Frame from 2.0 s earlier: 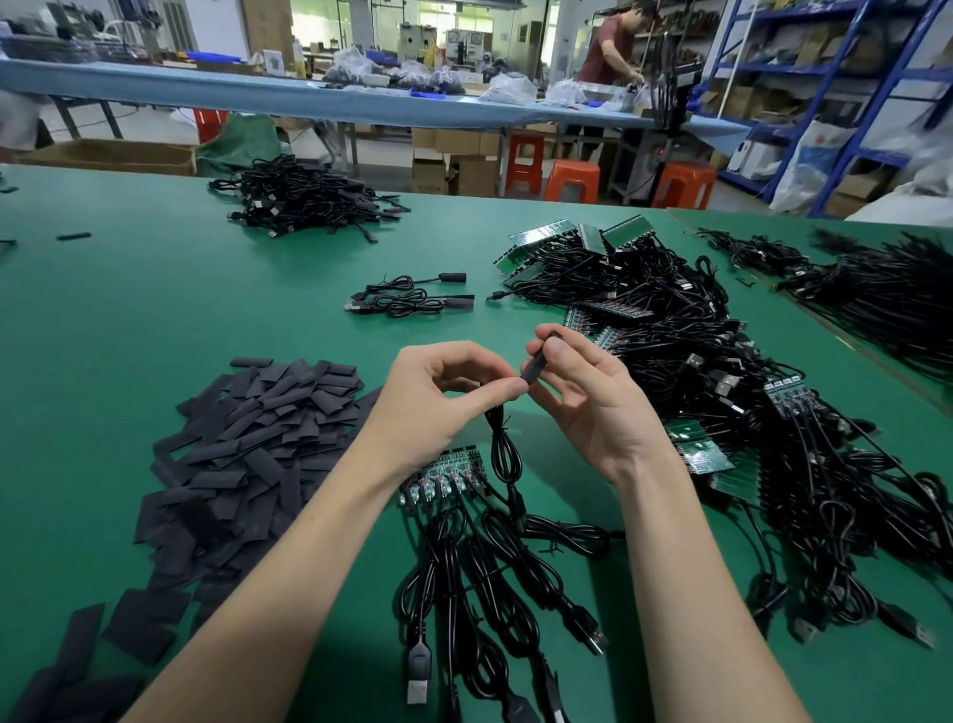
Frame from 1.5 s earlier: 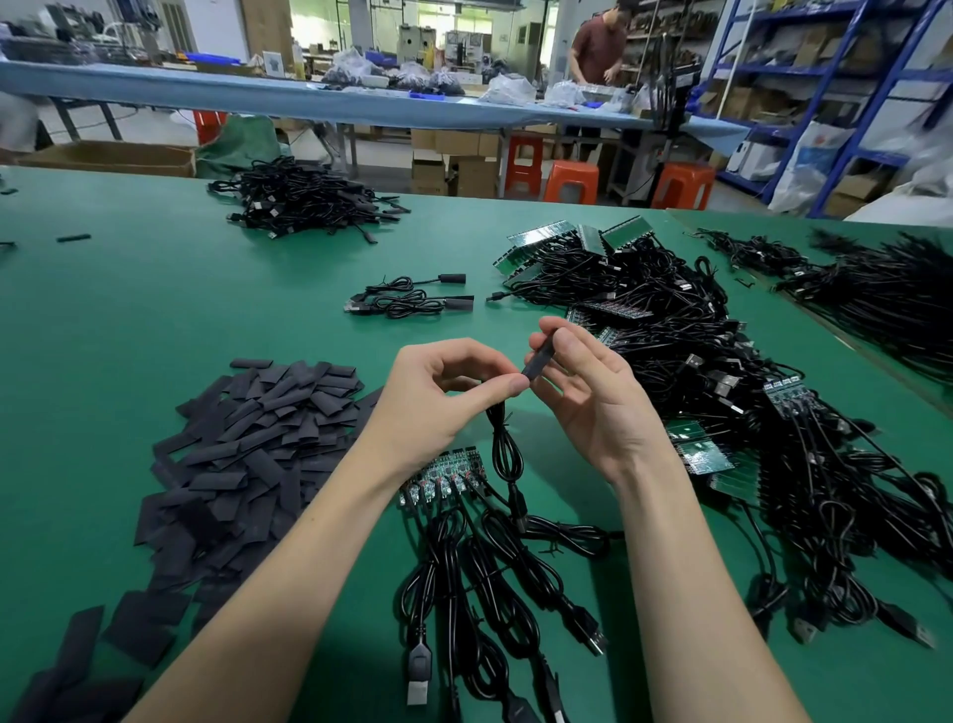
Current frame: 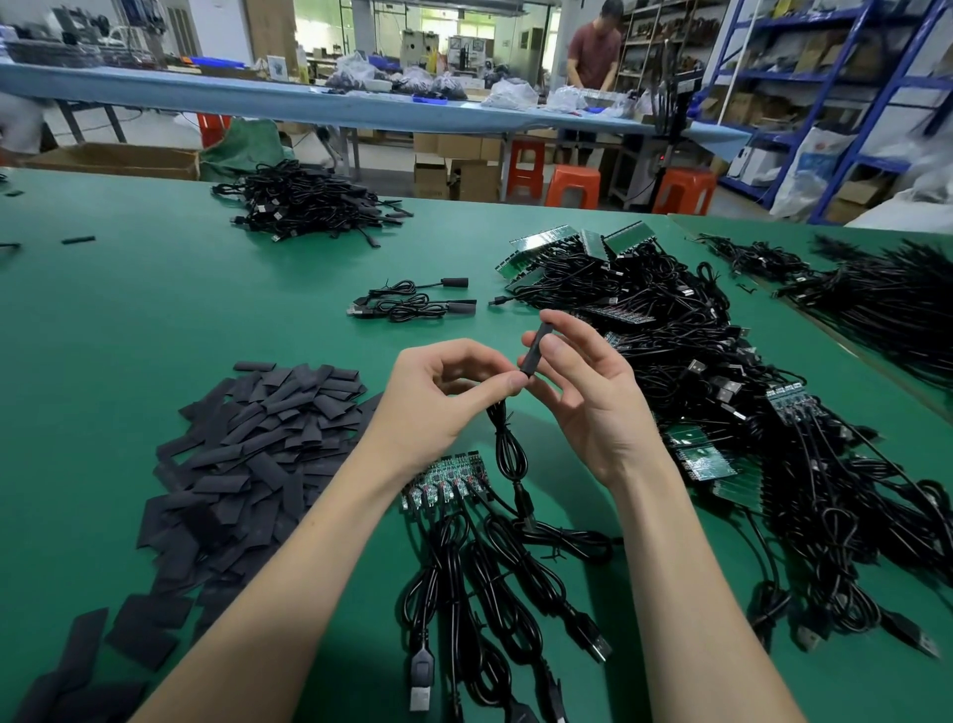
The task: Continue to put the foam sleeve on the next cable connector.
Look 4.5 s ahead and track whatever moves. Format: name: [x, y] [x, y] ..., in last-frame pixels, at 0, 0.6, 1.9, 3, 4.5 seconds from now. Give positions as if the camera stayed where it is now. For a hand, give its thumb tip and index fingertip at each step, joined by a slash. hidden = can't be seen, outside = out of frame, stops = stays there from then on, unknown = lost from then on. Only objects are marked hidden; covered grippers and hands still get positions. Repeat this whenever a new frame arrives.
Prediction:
black foam sleeve: [536, 349] [538, 350] [557, 342] [472, 320] [452, 305]
coiled black USB cable: [509, 450] [514, 449] [490, 388] [433, 308] [397, 311]
left hand: [522, 384]/[516, 378] [525, 381]/[520, 378] [499, 379]/[497, 362] [411, 305]/[423, 300] [470, 379]/[459, 411]
right hand: [539, 345]/[537, 315] [540, 344]/[535, 317] [545, 352]/[536, 348] [492, 402]/[488, 410] [486, 428]/[489, 439]

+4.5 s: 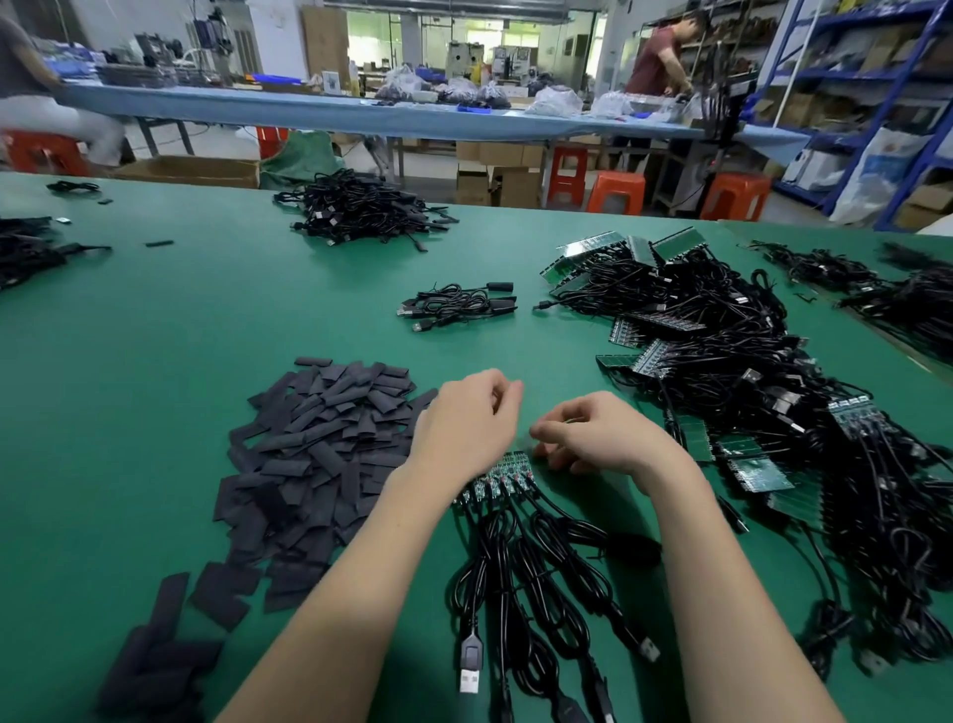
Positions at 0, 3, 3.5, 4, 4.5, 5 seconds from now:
black foam sleeve: hidden hidden [584, 319] [577, 351] [579, 354] [578, 378]
coiled black USB cable: [593, 537] hidden [560, 482] [559, 489] [558, 490] [548, 492]
right hand: [532, 429]/[534, 439] [428, 378]/[435, 370] [571, 324]/[572, 315] [571, 349]/[568, 346] [571, 356]/[571, 349] [573, 383]/[572, 371]

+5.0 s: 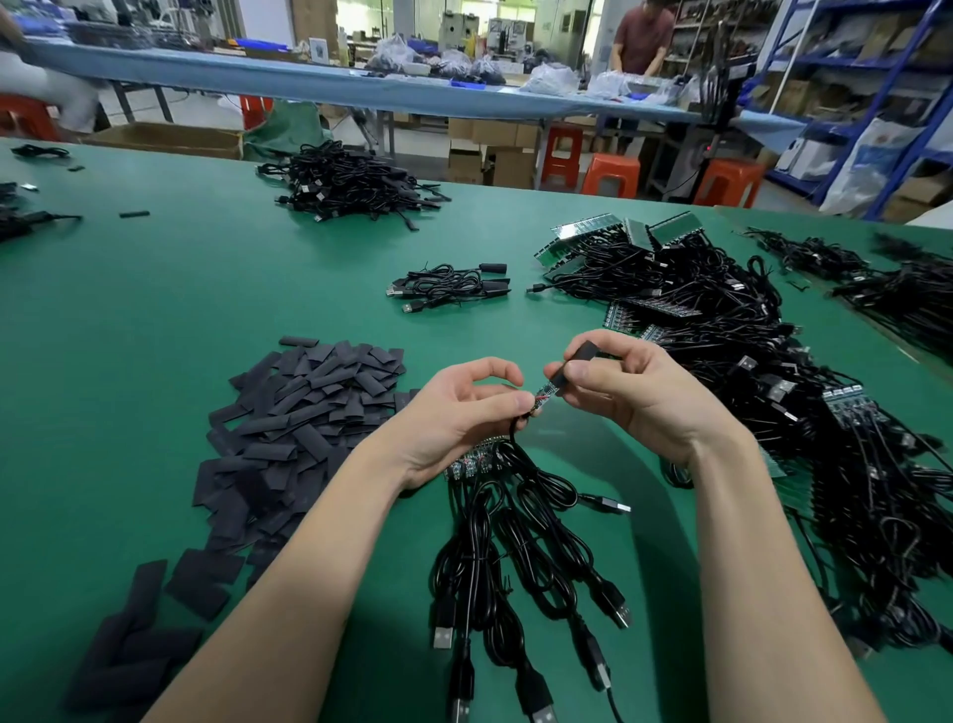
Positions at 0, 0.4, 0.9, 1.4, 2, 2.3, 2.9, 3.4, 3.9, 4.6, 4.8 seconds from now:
black foam sleeve: [575, 362] [555, 366] [552, 356] [542, 369] [537, 361] [535, 363] [532, 359] [529, 359] [506, 325] [547, 328] [598, 330]
coiled black USB cable: [542, 480] [539, 475] [538, 467] [534, 473] [536, 464] [537, 465] [532, 462] [535, 462] [525, 426] [518, 418] [520, 365]
left hand: [528, 406]/[522, 386] [533, 394]/[518, 378] [531, 393]/[529, 382] [539, 400]/[521, 391] [533, 394]/[523, 383] [538, 392]/[522, 384] [529, 392]/[515, 383] [525, 391]/[513, 383] [510, 360]/[493, 353] [508, 364]/[505, 356] [527, 383]/[512, 365]
right hand: [570, 368]/[568, 356] [546, 376]/[544, 367] [545, 355]/[538, 361] [535, 373]/[532, 376] [539, 354]/[533, 332] [532, 359]/[526, 337] [526, 354]/[525, 330] [526, 354]/[522, 331] [521, 386]/[511, 367] [512, 389]/[515, 370] [534, 345]/[543, 341]

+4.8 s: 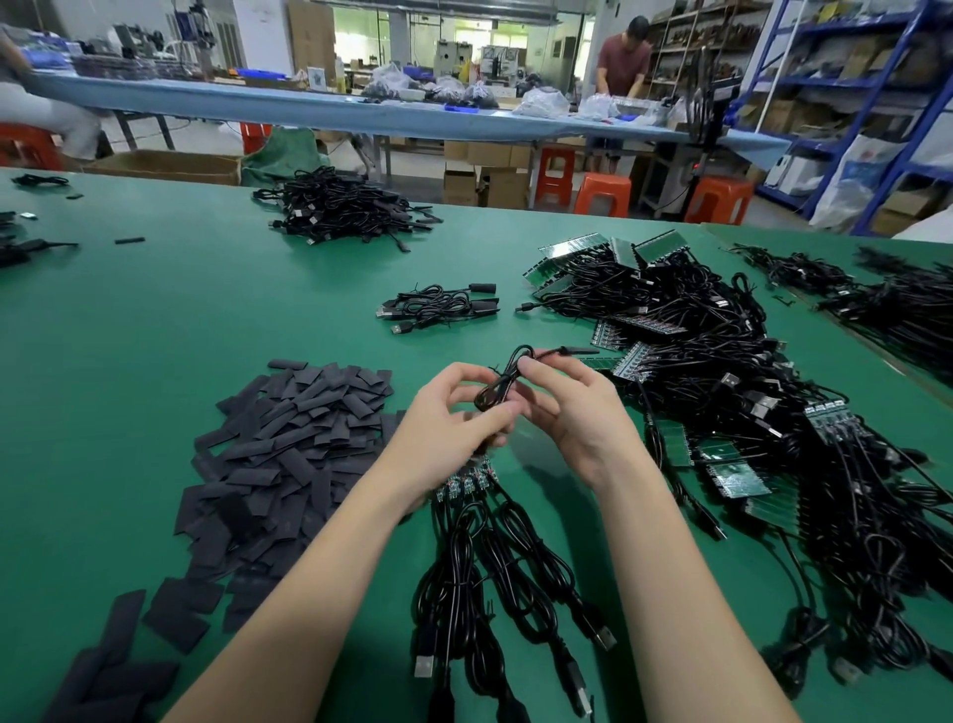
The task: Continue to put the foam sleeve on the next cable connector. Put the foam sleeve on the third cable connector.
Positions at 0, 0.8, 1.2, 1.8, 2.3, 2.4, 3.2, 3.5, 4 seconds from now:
black foam sleeve: [578, 350] [508, 313] [515, 321] [474, 308] stops
coiled black USB cable: [502, 386] [453, 306] [465, 327] [422, 303] stops
coiled black USB cable: [539, 556] [539, 556] [539, 556] [539, 556] [539, 556] [533, 548] [529, 494] [517, 496] [567, 491]
circuit board strip with attached USB cables: [463, 480] [463, 480] [463, 480] [463, 480] [463, 480] [459, 476] [483, 386] [478, 386] [491, 430]
left hand: [511, 403]/[497, 385] [436, 306]/[433, 288] [453, 327]/[450, 322] [463, 335]/[434, 316] [491, 361]/[489, 394] [494, 369]/[492, 401] [507, 391]/[520, 388] [502, 383]/[526, 389] [529, 436]/[508, 418]
right hand: [518, 365]/[527, 361] [477, 416]/[477, 420] [478, 419]/[475, 423] [477, 423]/[476, 424] [482, 454]/[488, 455] [482, 463]/[488, 459] [508, 388]/[504, 382] [508, 382]/[499, 379] [530, 383]/[539, 368]

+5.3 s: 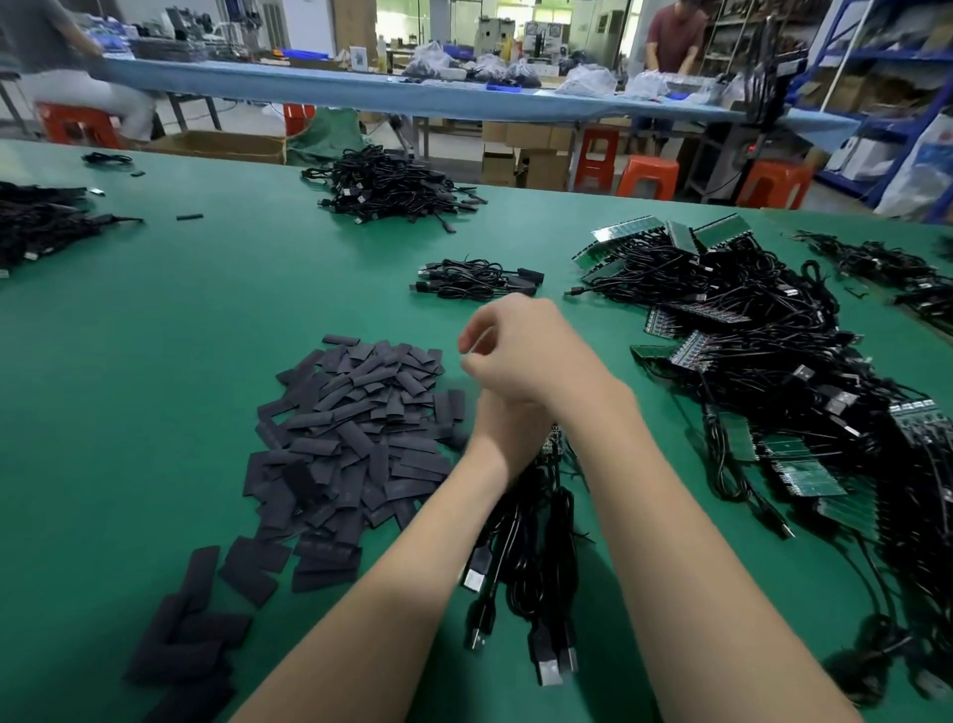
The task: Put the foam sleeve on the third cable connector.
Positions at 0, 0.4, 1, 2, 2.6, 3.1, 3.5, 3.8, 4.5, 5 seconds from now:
black foam sleeve: hidden hidden [567, 325] [592, 332] [594, 333] [620, 324] [636, 351] [643, 339] [634, 334] [633, 330]
coiled black USB cable: hidden hidden [577, 457] [574, 464] [573, 465] [583, 465] [579, 486] [584, 485] [569, 435] [567, 429]
right hand: [473, 356]/[455, 354] [438, 412]/[442, 384] [578, 314]/[570, 303] [598, 334]/[602, 314] [596, 334]/[602, 315] [604, 334]/[609, 310] [625, 370]/[618, 347] [631, 364]/[629, 336] [629, 329]/[622, 336] [628, 327]/[620, 326]

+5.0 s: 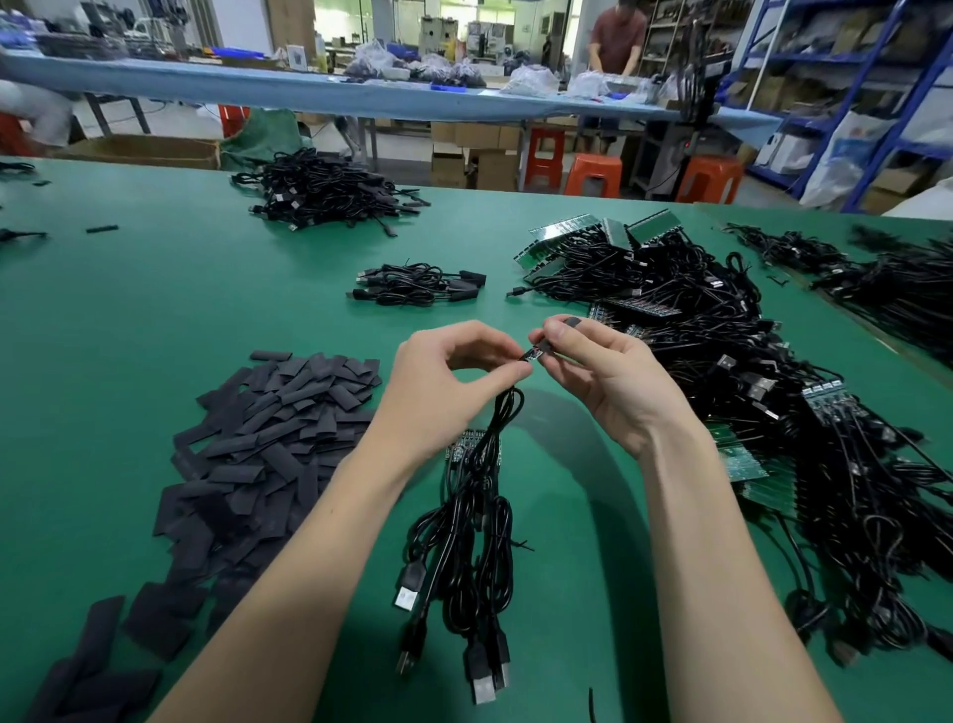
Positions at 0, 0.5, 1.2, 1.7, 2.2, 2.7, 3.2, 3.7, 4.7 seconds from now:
black foam sleeve: [560, 331] [540, 347] [522, 342] [520, 342] [537, 337] [534, 327] [452, 306] stops
coiled black USB cable: [494, 437] [489, 443] [493, 437] [492, 437] [495, 441] [470, 361] [404, 310] [394, 295] [394, 295]
circuit board strip with attached USB cables: [472, 449] [472, 449] [472, 449] [472, 449] [472, 449] [472, 449] [472, 449] [472, 449] [470, 398]
left hand: [528, 371]/[521, 359] [525, 378]/[518, 372] [514, 374]/[504, 364] [514, 376]/[504, 366] [526, 417]/[511, 384] [483, 372]/[479, 358] [417, 314]/[406, 298] [451, 327]/[444, 331] [497, 380]/[491, 380]
right hand: [553, 329]/[547, 328] [530, 346]/[525, 349] [518, 342]/[523, 312] [516, 340]/[520, 314] [536, 329]/[543, 314] [553, 316]/[568, 308] [499, 367]/[495, 370] [492, 379]/[487, 386] [481, 400]/[485, 385]

